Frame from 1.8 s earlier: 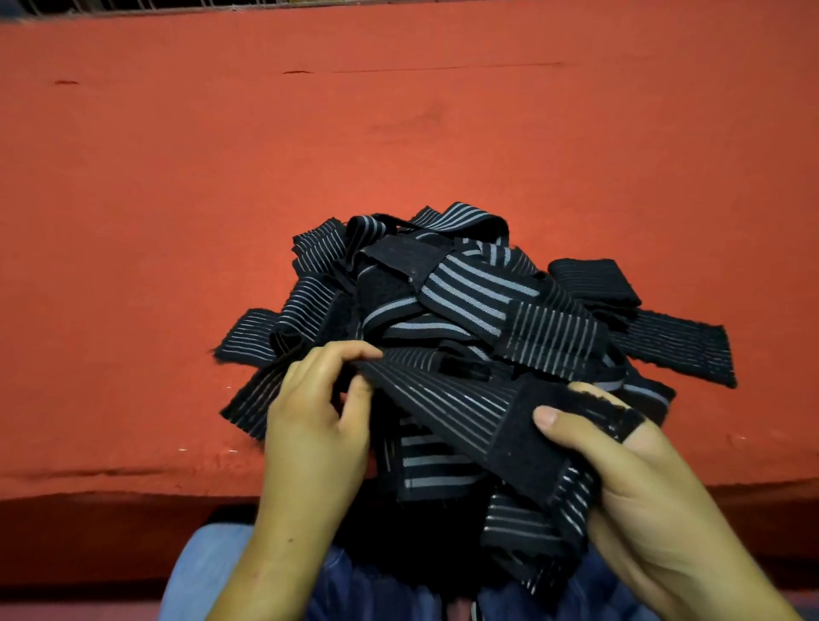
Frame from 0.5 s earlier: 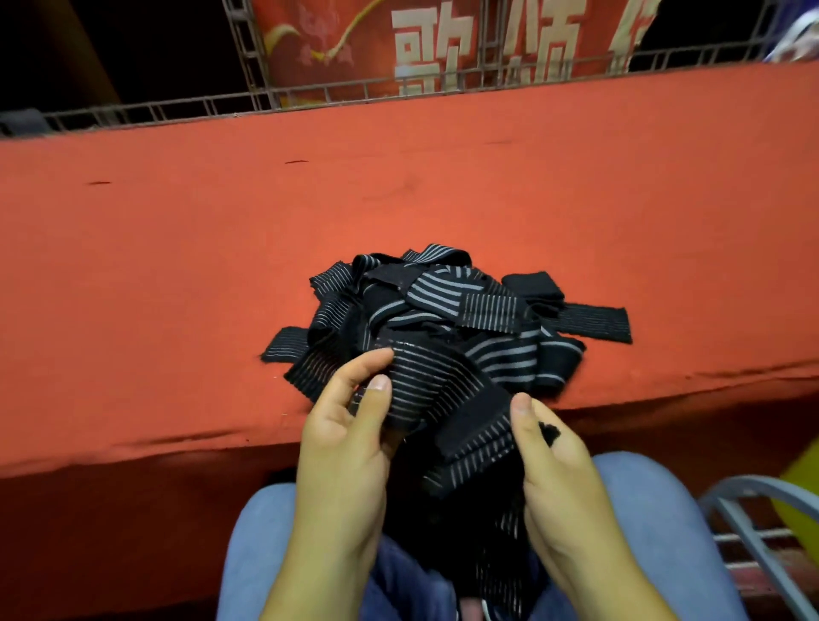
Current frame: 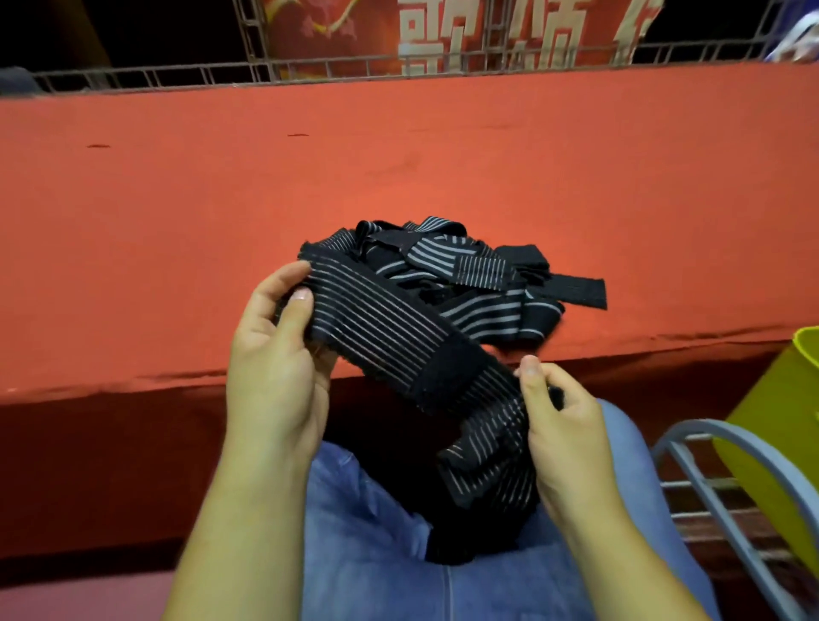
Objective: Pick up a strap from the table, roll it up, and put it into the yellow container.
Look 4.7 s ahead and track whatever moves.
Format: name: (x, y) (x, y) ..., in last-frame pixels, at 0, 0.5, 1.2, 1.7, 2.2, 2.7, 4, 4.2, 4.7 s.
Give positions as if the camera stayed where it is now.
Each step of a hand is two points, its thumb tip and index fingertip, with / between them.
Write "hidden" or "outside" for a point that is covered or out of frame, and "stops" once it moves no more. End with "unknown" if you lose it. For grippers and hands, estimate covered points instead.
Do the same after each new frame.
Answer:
black strap with thin white stripes: (442, 371) (459, 383) (489, 428) (465, 430) (457, 436) (463, 442) (450, 435) (463, 430) (487, 435)
left hand: (307, 295)/(312, 266) (347, 330)/(347, 299) (458, 366)/(482, 342) (428, 366)/(447, 350) (431, 371)/(446, 351) (438, 376)/(450, 357) (384, 346)/(400, 327) (399, 357)/(404, 326) (434, 361)/(454, 348)
right hand: (524, 353)/(506, 388) (551, 345)/(528, 381) (520, 361)/(498, 336) (496, 372)/(481, 346) (491, 378)/(474, 366) (493, 395)/(479, 392) (470, 397)/(455, 413) (480, 383)/(465, 387) (518, 362)/(482, 349)

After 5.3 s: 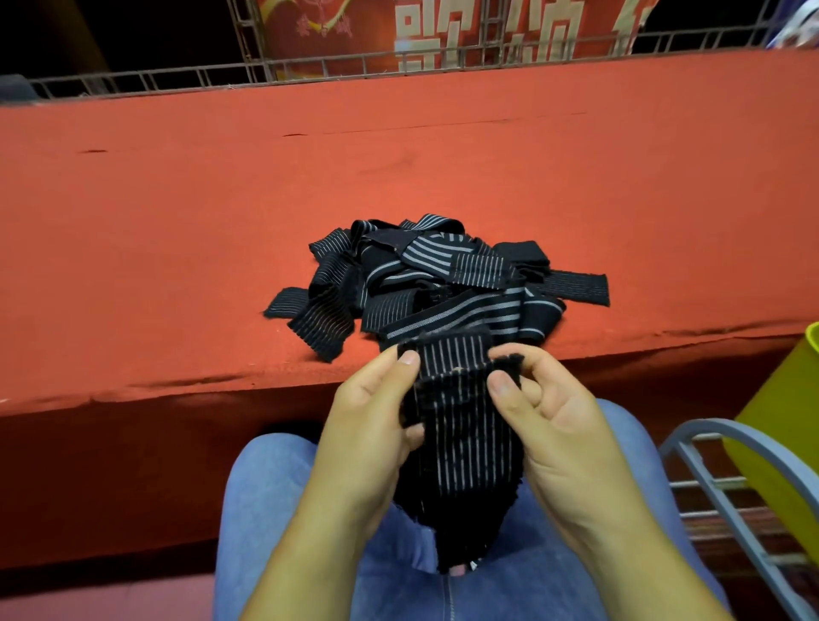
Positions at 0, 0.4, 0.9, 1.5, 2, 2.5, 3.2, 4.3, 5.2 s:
black strap with thin white stripes: (463, 423) (472, 422) (473, 424) (476, 426) (473, 421) (466, 422) (465, 421) (472, 409) (461, 405)
left hand: (413, 356)/(450, 346) (430, 371)/(469, 347) (436, 370)/(479, 351) (459, 369)/(480, 347) (456, 362)/(480, 371) (453, 367)/(468, 361) (453, 370)/(465, 356) (456, 387)/(451, 337) (440, 366)/(442, 334)
right hand: (491, 376)/(479, 351) (502, 363)/(489, 349) (503, 365)/(498, 354) (495, 372)/(490, 365) (498, 365)/(485, 368) (487, 372)/(476, 372) (472, 371)/(465, 368) (495, 371)/(470, 368) (484, 376)/(454, 381)

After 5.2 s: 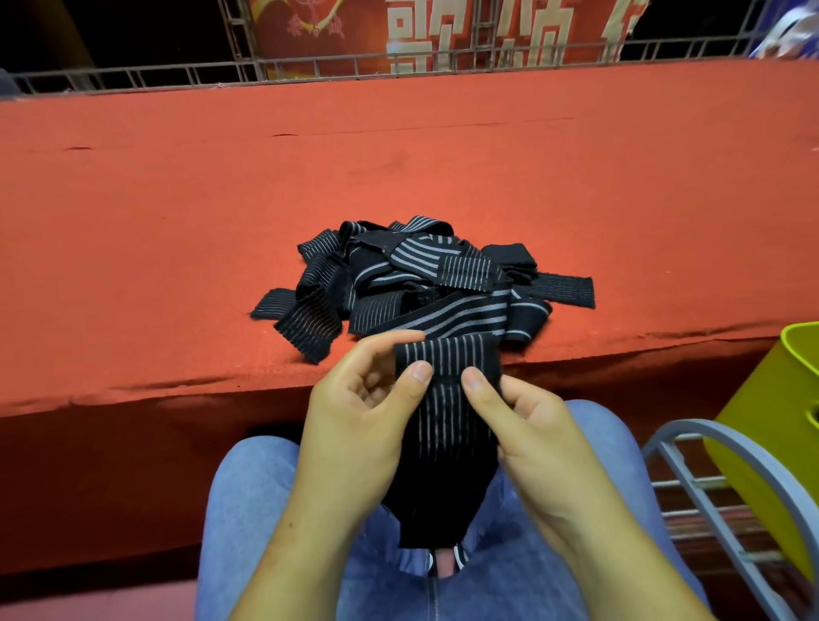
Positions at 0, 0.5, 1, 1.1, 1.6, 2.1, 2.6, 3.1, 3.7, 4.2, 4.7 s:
black strap with thin white stripes: (445, 407) (458, 410) (463, 400) (462, 400) (462, 399) (450, 396) (464, 402) (467, 392) (465, 395) (456, 399) (472, 399)
left hand: (424, 368)/(427, 337) (422, 383)/(441, 361) (418, 385)/(433, 331) (430, 377)/(433, 332) (439, 389)/(441, 349) (424, 377)/(426, 345) (431, 400)/(453, 366) (440, 380)/(438, 334) (443, 388)/(446, 343) (424, 387)/(436, 351) (455, 406)/(444, 331)
right hand: (468, 378)/(439, 383) (497, 367)/(457, 378) (484, 371)/(457, 366) (484, 373)/(458, 364) (478, 376)/(452, 372) (476, 360)/(436, 390) (489, 357)/(449, 367) (480, 375)/(459, 365) (477, 369)/(454, 361) (483, 355)/(438, 376) (479, 361)/(456, 364)

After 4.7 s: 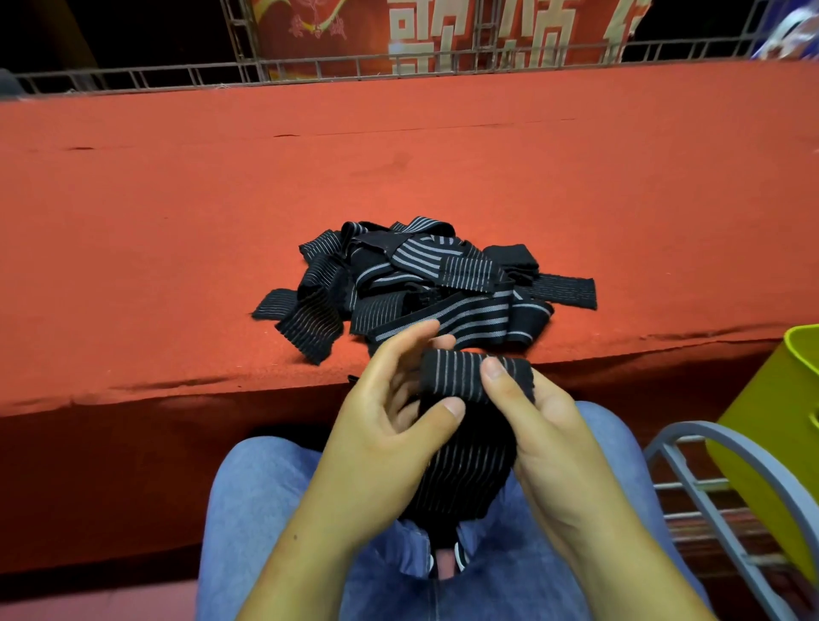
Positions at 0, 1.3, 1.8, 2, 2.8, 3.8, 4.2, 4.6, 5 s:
left hand: (456, 407)/(446, 332) (444, 373)/(449, 348) (434, 388)/(445, 348) (443, 397)/(461, 359) (446, 380)/(421, 316) (435, 389)/(442, 342) (451, 409)/(461, 350) (445, 365)/(436, 328) (441, 371)/(423, 319)
right hand: (480, 362)/(457, 365) (471, 363)/(462, 363) (494, 355)/(447, 364) (492, 356)/(458, 366) (464, 384)/(466, 350) (481, 359)/(450, 361) (489, 362)/(465, 356) (468, 392)/(467, 347) (461, 381)/(468, 346)

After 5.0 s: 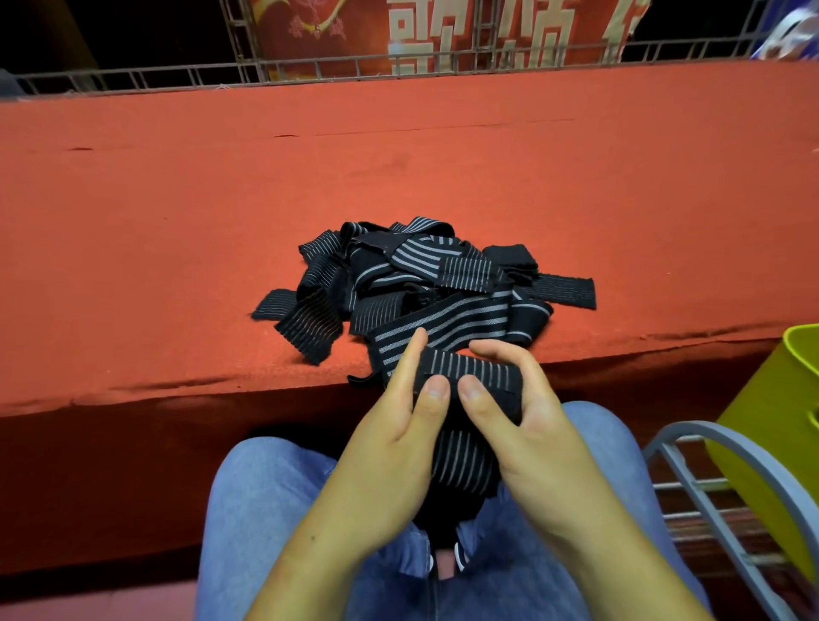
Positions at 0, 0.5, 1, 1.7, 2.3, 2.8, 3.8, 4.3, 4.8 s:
black strap with thin white stripes: (466, 387) (468, 392) (508, 386) (526, 384) (477, 393) (466, 393) (456, 397) (462, 385) (468, 385)
left hand: (441, 372)/(423, 320) (437, 389)/(441, 346) (466, 422)/(476, 411) (474, 429)/(466, 463) (453, 401)/(459, 362) (436, 405)/(441, 356) (429, 396)/(433, 356) (447, 402)/(436, 345) (444, 422)/(451, 365)
right hand: (461, 382)/(467, 346) (461, 385)/(468, 351) (524, 361)/(513, 343) (547, 351)/(547, 336) (479, 384)/(477, 351) (496, 370)/(460, 366) (473, 392)/(470, 346) (481, 386)/(475, 344) (487, 379)/(470, 358)

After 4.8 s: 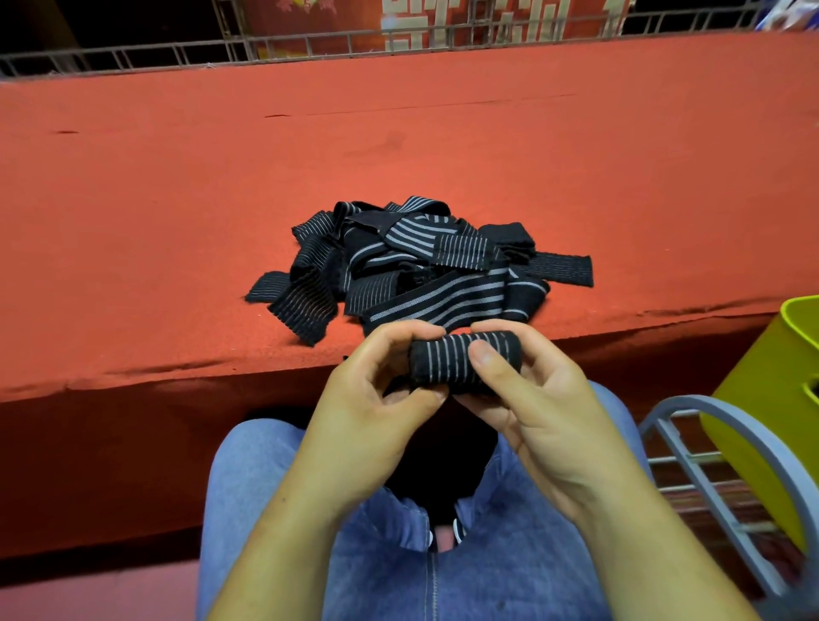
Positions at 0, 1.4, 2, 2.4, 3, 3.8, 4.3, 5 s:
black strap with thin white stripes: (462, 360) (813, 320) outside outside outside outside outside hidden
left hand: (438, 397)/(444, 340) (754, 319)/(754, 263) outside (797, 370)/(809, 323) outside (813, 385)/outside (645, 351)/(662, 306) (427, 342)/(415, 302)
right hand: (480, 353)/(464, 334) (765, 332)/(743, 315) outside outside outside outside outside (494, 261)/(496, 236)

